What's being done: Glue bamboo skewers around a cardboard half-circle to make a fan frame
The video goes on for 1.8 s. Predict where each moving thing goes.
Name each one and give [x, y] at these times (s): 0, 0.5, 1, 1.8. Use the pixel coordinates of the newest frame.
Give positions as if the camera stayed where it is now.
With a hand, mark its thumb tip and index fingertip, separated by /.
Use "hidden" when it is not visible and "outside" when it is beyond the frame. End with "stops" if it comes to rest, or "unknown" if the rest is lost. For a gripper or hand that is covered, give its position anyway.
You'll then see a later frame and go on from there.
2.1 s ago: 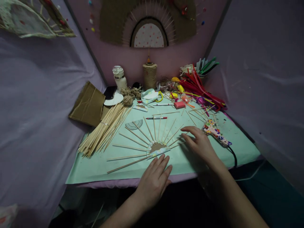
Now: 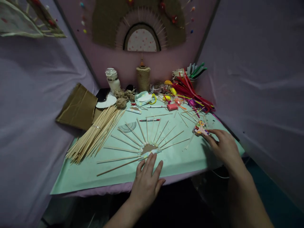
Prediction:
single bamboo skewer: [159, 115] [159, 115] [164, 134] [177, 189]
left hand: [163, 177]/[163, 162] [164, 176]/[163, 162] [164, 176]/[164, 162] [162, 178]/[169, 170]

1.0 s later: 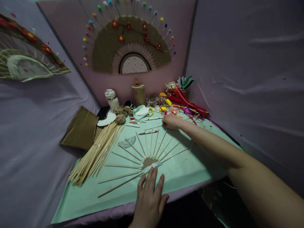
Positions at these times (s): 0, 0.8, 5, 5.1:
single bamboo skewer: [163, 146] [182, 206] hidden [51, 194]
left hand: [167, 191]/[165, 175] [162, 193]/[169, 184] unknown

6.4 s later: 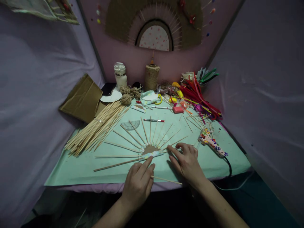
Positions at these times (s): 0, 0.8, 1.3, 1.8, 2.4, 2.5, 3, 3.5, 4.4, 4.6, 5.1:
colorful patterned hot glue gun: [211, 142] [211, 142] [211, 142] [211, 142] [211, 142] [211, 142] [211, 142] [211, 142] [209, 140] [208, 140] [220, 141]
left hand: [150, 173]/[155, 164] [150, 173]/[155, 165] [150, 173]/[154, 166] [151, 174]/[154, 166] [150, 174]/[154, 167] [150, 174]/[154, 167] [151, 174]/[154, 169] [150, 174]/[152, 176] [152, 176]/[155, 168] stops
right hand: [172, 156]/[169, 147] [161, 149]/[159, 141] [154, 148]/[152, 140] [150, 145]/[148, 139] [145, 149]/[143, 143] [144, 149]/[141, 143] [142, 154]/[138, 149] [140, 159]/[135, 156] [207, 147]/[212, 138] [207, 147]/[212, 138] [218, 144]/[224, 137]

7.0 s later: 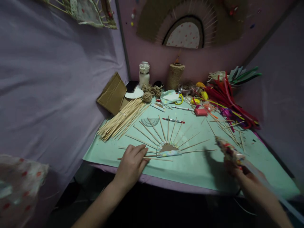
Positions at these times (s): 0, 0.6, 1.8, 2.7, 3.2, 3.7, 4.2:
colorful patterned hot glue gun: [231, 154] [175, 149] [169, 149] [169, 147] stops
single bamboo skewer: [153, 159] [160, 163] [162, 160] [162, 158] [162, 158] [162, 158] [159, 156]
left hand: [147, 157]/[150, 150] [155, 157]/[157, 152] [155, 156]/[156, 154] stops
right hand: [226, 163]/[223, 157] [182, 154]/[188, 164] [172, 153]/[181, 161] [174, 150]/[182, 160] stops

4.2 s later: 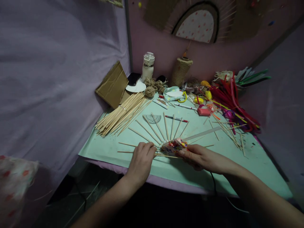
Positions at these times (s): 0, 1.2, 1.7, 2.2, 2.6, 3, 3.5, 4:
colorful patterned hot glue gun: [174, 146] [182, 144] [182, 143] [182, 144] [182, 143] [187, 140] [199, 135] [183, 140]
single bamboo skewer: [161, 155] [173, 129] [171, 132] [172, 133] [170, 139] [172, 139] [174, 141] hidden
cardboard half-circle fan frame with skewers: [166, 148] [166, 148] [166, 148] [166, 148] [166, 148] [169, 145] [174, 146] [174, 147]
left hand: [154, 153]/[157, 150] [164, 133]/[167, 133] [164, 133]/[166, 135] [166, 133]/[166, 133] [163, 136]/[165, 140] [162, 136]/[166, 140] [162, 138]/[165, 142] [159, 131]/[162, 130]
right hand: [178, 151]/[186, 161] [185, 148]/[192, 158] [185, 147]/[193, 158] [185, 147]/[192, 157] [186, 147]/[192, 157] [190, 145]/[198, 157] [201, 139]/[201, 151] [185, 143]/[197, 154]

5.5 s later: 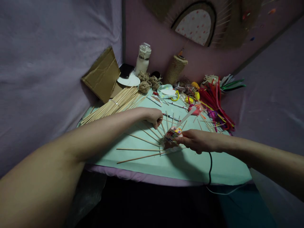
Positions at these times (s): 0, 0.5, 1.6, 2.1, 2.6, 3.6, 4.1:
right hand: [173, 139]/[180, 147] [176, 140]/[186, 147] [175, 140]/[185, 147] [174, 141]/[186, 148] [175, 141]/[185, 148] [175, 142]/[185, 151] [177, 142]/[186, 151]

